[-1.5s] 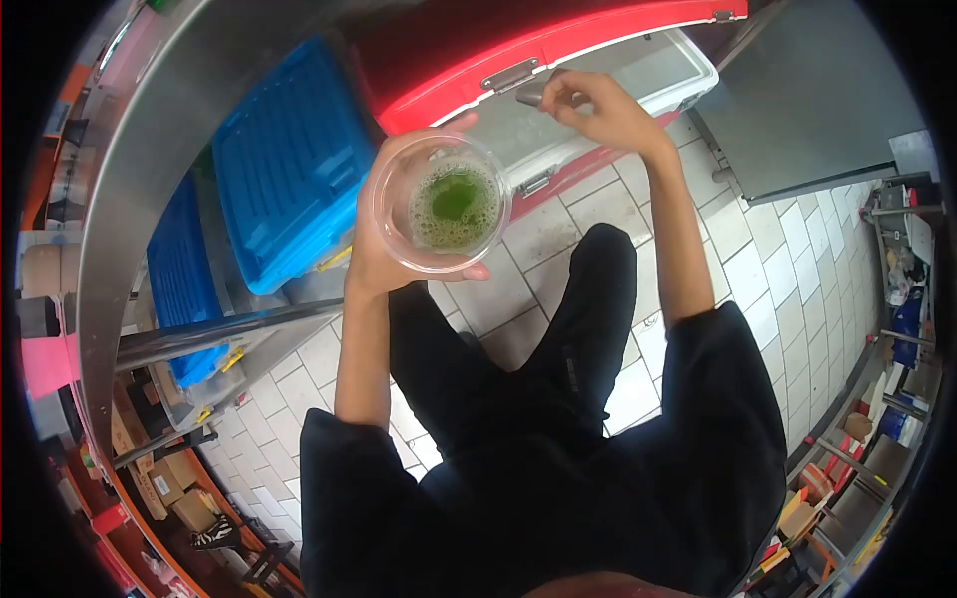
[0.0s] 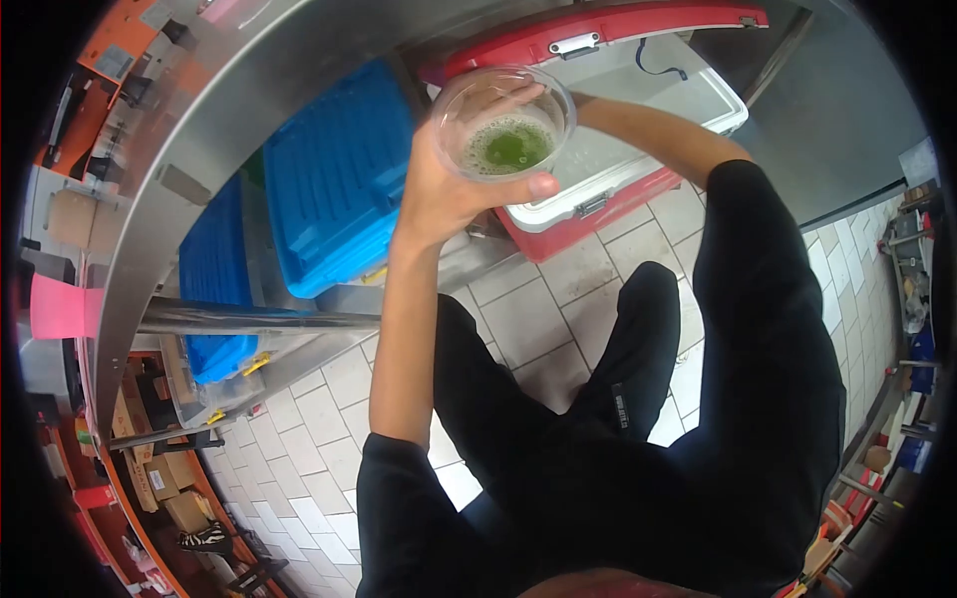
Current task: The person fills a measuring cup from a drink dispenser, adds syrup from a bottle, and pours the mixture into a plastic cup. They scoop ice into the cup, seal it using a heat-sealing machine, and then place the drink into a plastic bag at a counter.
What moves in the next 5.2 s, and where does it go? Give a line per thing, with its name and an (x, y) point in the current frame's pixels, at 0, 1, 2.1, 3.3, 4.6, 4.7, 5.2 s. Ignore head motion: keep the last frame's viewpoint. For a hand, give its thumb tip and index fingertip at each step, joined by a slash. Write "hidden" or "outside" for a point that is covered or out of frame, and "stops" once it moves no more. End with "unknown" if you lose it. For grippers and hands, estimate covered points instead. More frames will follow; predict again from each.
clear plastic cup of green drink: (504, 129) (505, 122) (496, 98) (493, 99) (495, 103) (495, 103) (489, 96)
metal ice scoop: hidden (597, 150) (636, 108) (646, 108) hidden hidden hidden
left hand: (565, 190)/(529, 87) (558, 179)/(509, 70) (553, 158)/(498, 54) (555, 151)/(506, 59) (546, 140)/(517, 63) (551, 159)/(513, 61) (549, 147)/(497, 44)
right hand: (537, 125)/(533, 121) (604, 135)/(599, 131) (639, 96)/(638, 92) (654, 105)/(659, 100) (577, 173)/(579, 171) (579, 173)/(580, 172) (563, 181)/(556, 185)

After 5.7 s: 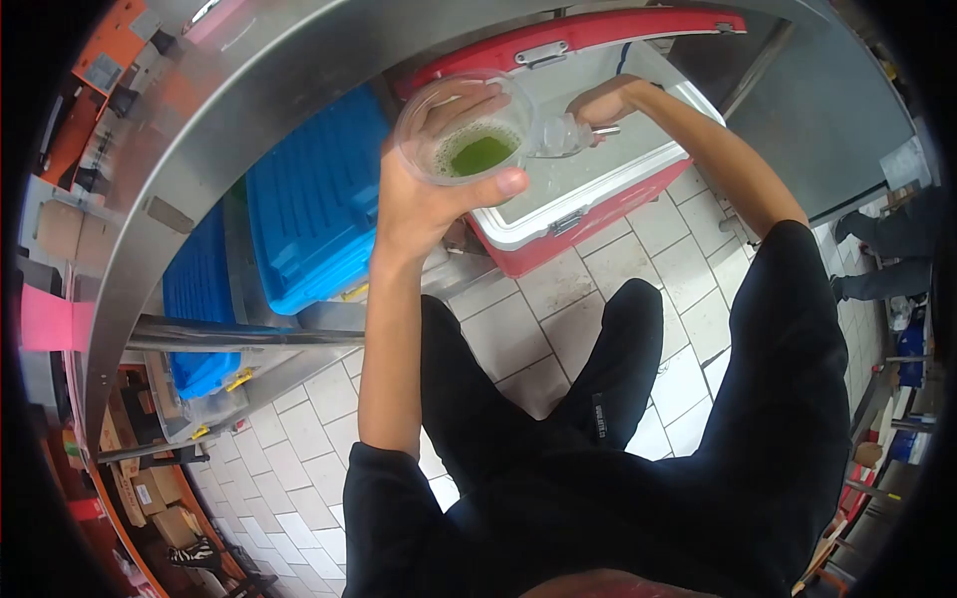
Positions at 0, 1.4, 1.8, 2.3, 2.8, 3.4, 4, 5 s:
clear plastic cup of green drink: (468, 132) (504, 158) (507, 184) (507, 158) (547, 288) hidden hidden hidden
metal ice scoop: (562, 136) (632, 78) (543, 127) (589, 133) hidden hidden hidden hidden
small brown cylindrical container: hidden hidden hidden hidden hidden hidden (44, 232) (74, 250)
left hand: (531, 185)/(479, 91) (571, 204)/(507, 123) (571, 207)/(505, 125) (569, 212)/(511, 123) (592, 364)/(562, 236) unknown
right hand: (580, 142)/(584, 149) (700, 57)/(673, 31) (618, 88)/(590, 58) (626, 116)/(628, 87) (699, 153)/(636, 146) unknown

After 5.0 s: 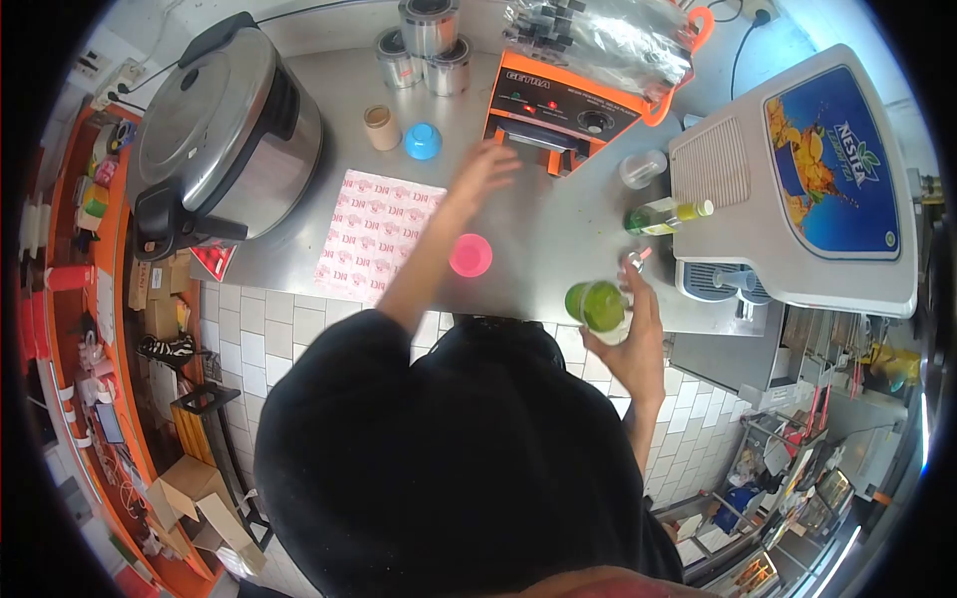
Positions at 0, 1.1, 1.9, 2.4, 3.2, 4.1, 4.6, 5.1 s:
clear plastic cup of green drink: (598, 305) (530, 159) (536, 154) (536, 154) (536, 154) (536, 154) hidden hidden
sealing machine's sliding metal cup tray: (535, 144) (515, 191) (516, 194) (503, 202) (505, 199) (517, 165) (566, 138) (566, 138)
roll of sealing film: (601, 42) (601, 42) (601, 42) (594, 28) (601, 24) (574, 18) (581, 24) (605, 31)
left hand: (502, 145)/(502, 142) (502, 230)/(505, 225) (502, 238)/(502, 224) (507, 246)/(501, 226) (511, 246)/(502, 227) (536, 203)/(516, 190) (516, 110)/(478, 87) (652, 27)/(656, 2)
right hand: (593, 328)/(633, 261) (521, 182)/(540, 145) (602, 33)/outside (572, 57)/outside (580, 52)/outside (564, 73)/(577, 2) (575, 89)/(596, 0) outside

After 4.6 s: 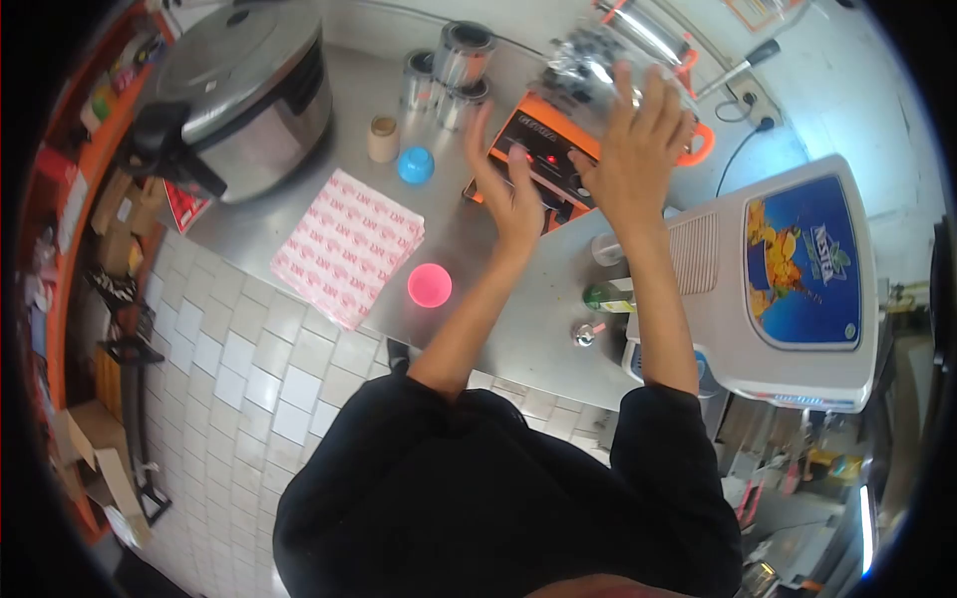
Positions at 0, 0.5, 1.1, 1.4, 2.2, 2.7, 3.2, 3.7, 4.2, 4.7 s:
sealing machine's sliding metal cup tray: (547, 200) (547, 200) (547, 200) (547, 200) (547, 200) (547, 200) (547, 200) (521, 193) (499, 223) (495, 223)
roll of sealing film: (606, 87) (623, 99) stops
sealing machine lever with black grip: (752, 60) (754, 67) (663, 253) (664, 249) (672, 249) (779, 107) (770, 98) (758, 86) stops
left hand: (523, 147)/(496, 116) (669, 101)/(678, 81) (659, 101)/(668, 82) (671, 102)/(679, 85) (669, 102)/(681, 84) (661, 102)/(678, 84) (603, 170)/(614, 125) (502, 196)/(519, 198) (472, 243)/(496, 236) (486, 229)/(511, 223)
right hand: (581, 144)/(628, 66) (789, 42)/(788, 51) (671, 315)/(648, 302) (667, 316)/(649, 300) (665, 314)/(649, 298) (814, 99)/(793, 92) (663, 56)/outside (588, 105)/(619, 42) (528, 227)/(541, 200) (501, 226)/(538, 203)

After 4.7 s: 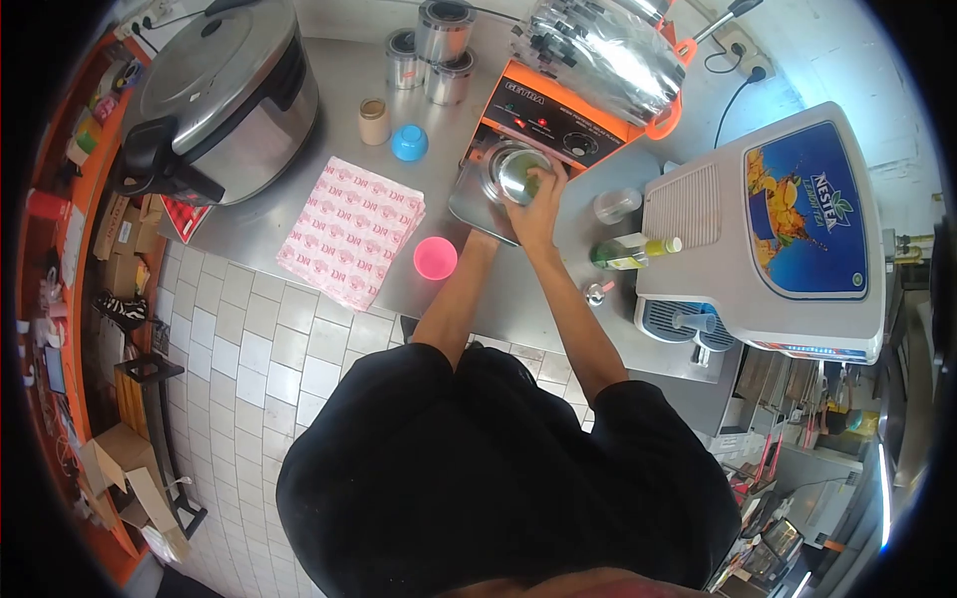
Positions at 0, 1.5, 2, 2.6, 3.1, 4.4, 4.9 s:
clear plastic cup of green drink: (522, 175) (520, 596) outside outside outside stops
left hand: (486, 198)/(509, 189) (550, 481)/(546, 485) (571, 477)/(560, 471) (584, 561)/(583, 556) outside outside outside
right hand: (499, 192)/(534, 166) outside outside outside outside outside outside

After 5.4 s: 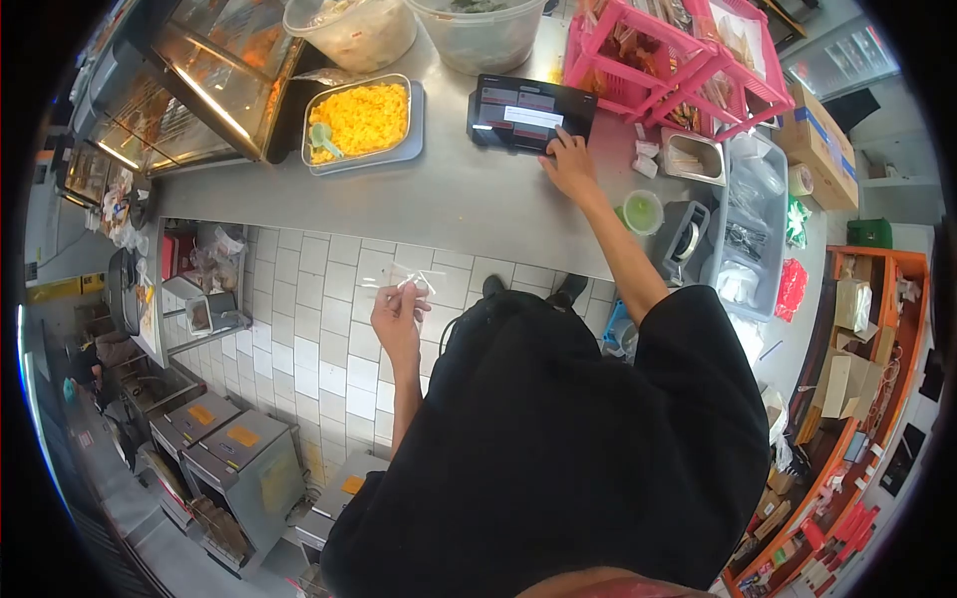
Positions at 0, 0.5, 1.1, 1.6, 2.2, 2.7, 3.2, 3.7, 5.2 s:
clear plastic bag: (404, 283) (448, 263) (467, 251) (467, 256) (473, 252) (467, 278) (465, 258) (453, 262) (474, 241)
left hand: (412, 284)/(418, 279) (450, 268)/(447, 268) (466, 255)/(452, 251) (474, 263)/(474, 249) (476, 261)/(475, 251) (478, 266)/(488, 260) (475, 266)/(480, 259) (461, 269)/(464, 265) (436, 237)/(427, 244)
right hand: (543, 162)/(552, 154) (466, 272)/(469, 260) (488, 260)/(491, 252) (491, 256)/(495, 241) (490, 248)/(490, 236) (484, 281)/(481, 268) (487, 279)/(484, 268) (471, 285)/(472, 275) (516, 231)/(518, 227)

